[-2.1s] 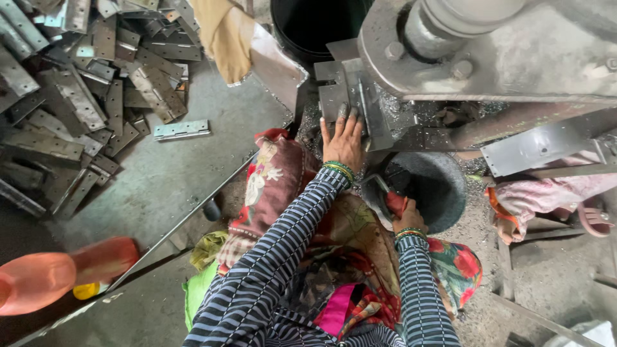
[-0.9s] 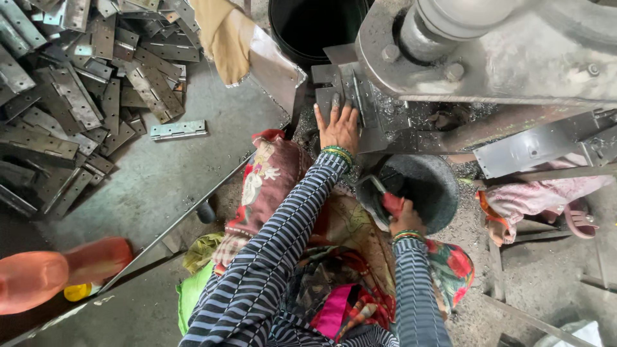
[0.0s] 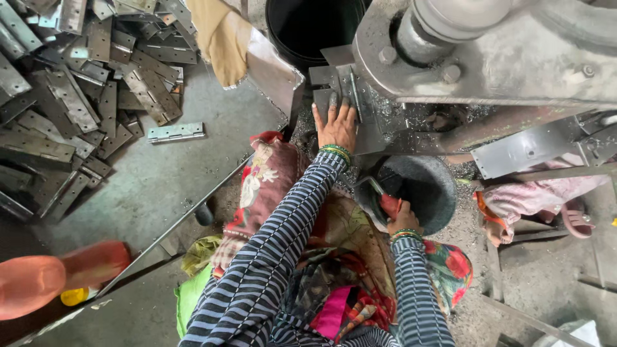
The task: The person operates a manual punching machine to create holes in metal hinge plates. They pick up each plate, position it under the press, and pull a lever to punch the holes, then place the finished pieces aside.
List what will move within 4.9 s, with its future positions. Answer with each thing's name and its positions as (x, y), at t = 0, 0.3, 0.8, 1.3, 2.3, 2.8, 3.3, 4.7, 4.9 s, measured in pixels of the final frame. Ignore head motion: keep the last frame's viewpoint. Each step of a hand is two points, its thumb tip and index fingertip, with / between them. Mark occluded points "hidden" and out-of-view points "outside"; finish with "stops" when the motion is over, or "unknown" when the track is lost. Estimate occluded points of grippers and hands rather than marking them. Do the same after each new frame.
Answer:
steel hinge: (355, 95) (356, 99) (356, 99) (354, 99) (357, 98) (359, 95) (354, 86) (329, 122) (288, 118)
left hand: (350, 122)/(352, 104) (353, 127)/(354, 109) (354, 127)/(353, 109) (354, 130)/(351, 112) (354, 130)/(356, 112) (350, 123)/(354, 105) (347, 111)/(352, 93) (340, 130)/(342, 113) (296, 122)/(293, 113)

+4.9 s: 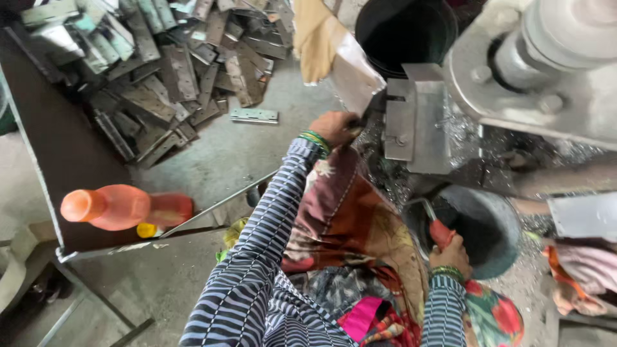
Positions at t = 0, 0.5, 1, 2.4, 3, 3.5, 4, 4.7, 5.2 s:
steel hinge: (255, 116) (258, 130) (258, 141) (406, 150) (426, 142) (426, 145) (427, 148) (426, 134) (425, 134)
machine lever with red handle: (441, 233) (430, 234) (421, 230) (425, 232) (434, 235) (434, 235) (442, 233) (433, 234) (441, 234)
left hand: (362, 129)/(362, 121) (266, 138)/(260, 118) (262, 150)/(250, 136) (413, 178)/(404, 145) (429, 167)/(418, 136) (421, 179)/(416, 146) (424, 176)/(417, 147) (424, 162)/(417, 133) (417, 162)/(418, 135)
right hand: (433, 245)/(456, 233) (426, 246)/(445, 236) (420, 244)/(437, 233) (421, 246)/(443, 233) (426, 244)/(448, 233) (427, 247)/(450, 234) (437, 246)/(459, 234) (431, 247)/(452, 233) (435, 248)/(457, 234)

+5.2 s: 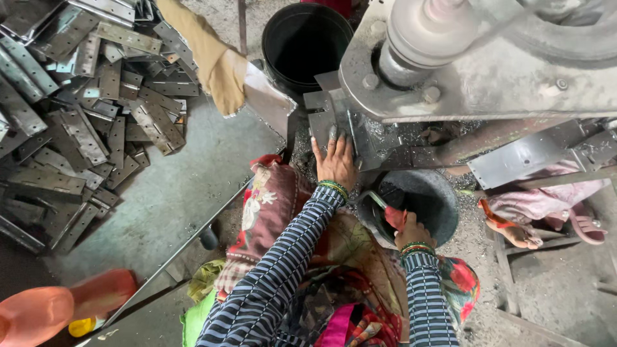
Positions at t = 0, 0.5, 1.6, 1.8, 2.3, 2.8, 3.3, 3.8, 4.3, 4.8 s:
steel hinge: (352, 134) (350, 133) (351, 124) (351, 122) (350, 121) (350, 123) (345, 116) (344, 109) (362, 160) (360, 147)
left hand: (354, 160)/(346, 135) (348, 161)/(346, 138) (348, 150)/(346, 129) (347, 151)/(347, 127) (348, 147)/(345, 128) (341, 149)/(344, 128) (339, 134)/(342, 116) (334, 128)/(340, 107) (345, 180)/(356, 168) (371, 156)/(353, 129)

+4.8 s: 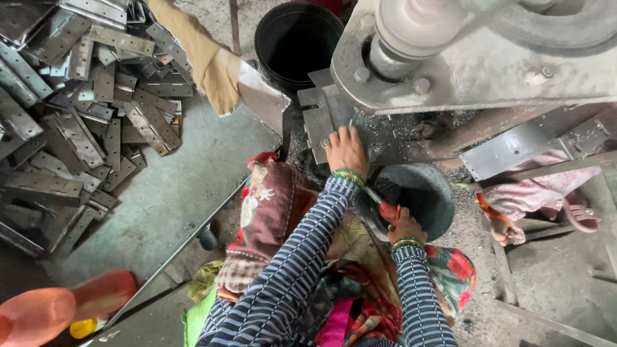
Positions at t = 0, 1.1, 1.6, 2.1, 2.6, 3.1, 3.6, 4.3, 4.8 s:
steel hinge: (355, 143) (340, 137) (352, 144) (354, 148) (350, 139) (356, 153) (352, 139) (351, 139) (347, 131)
left hand: (366, 151)/(348, 125) (358, 164)/(340, 139) (363, 174)/(349, 147) (356, 177)/(350, 154) (360, 167)/(344, 141) (368, 176)/(347, 148) (362, 164)/(346, 134) (360, 164)/(344, 140) (353, 153)/(341, 133)

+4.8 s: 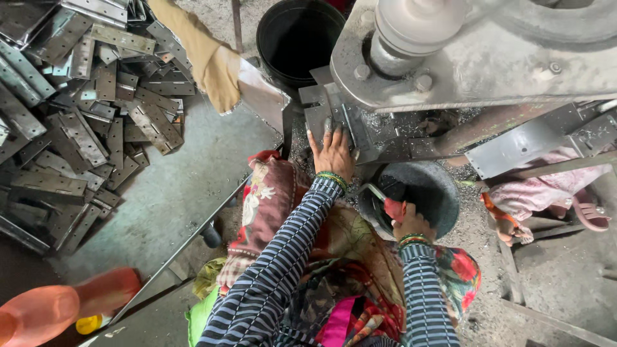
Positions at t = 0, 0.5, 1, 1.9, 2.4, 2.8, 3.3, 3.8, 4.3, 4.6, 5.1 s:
left hand: (356, 151)/(344, 131) (345, 156)/(344, 134) (349, 161)/(347, 142) (352, 173)/(349, 151) (350, 171)/(348, 149) (348, 174)/(347, 152) (353, 174)/(349, 153) (359, 161)/(348, 138) (353, 175)/(349, 149) (352, 177)/(349, 153) (347, 179)/(348, 154)

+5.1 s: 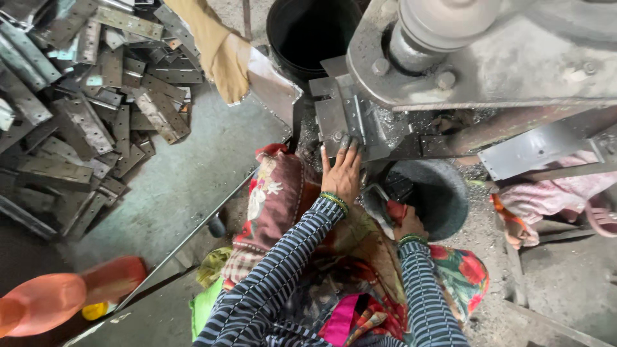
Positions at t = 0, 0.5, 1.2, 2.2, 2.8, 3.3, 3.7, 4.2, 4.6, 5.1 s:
left hand: (355, 175)/(357, 149) (360, 164)/(358, 141) (362, 164)/(359, 139) (361, 169)/(358, 141) (369, 161)/(358, 140) (361, 163)/(359, 140) (362, 165)/(359, 142) (365, 164)/(360, 141) (360, 167)/(360, 142) (361, 150)/(352, 122)
right hand: (392, 222)/(406, 201) (406, 223)/(420, 205) (401, 222)/(416, 201) (395, 224)/(409, 206) (398, 224)/(410, 203) (405, 223)/(421, 203) (398, 225)/(410, 204) stops

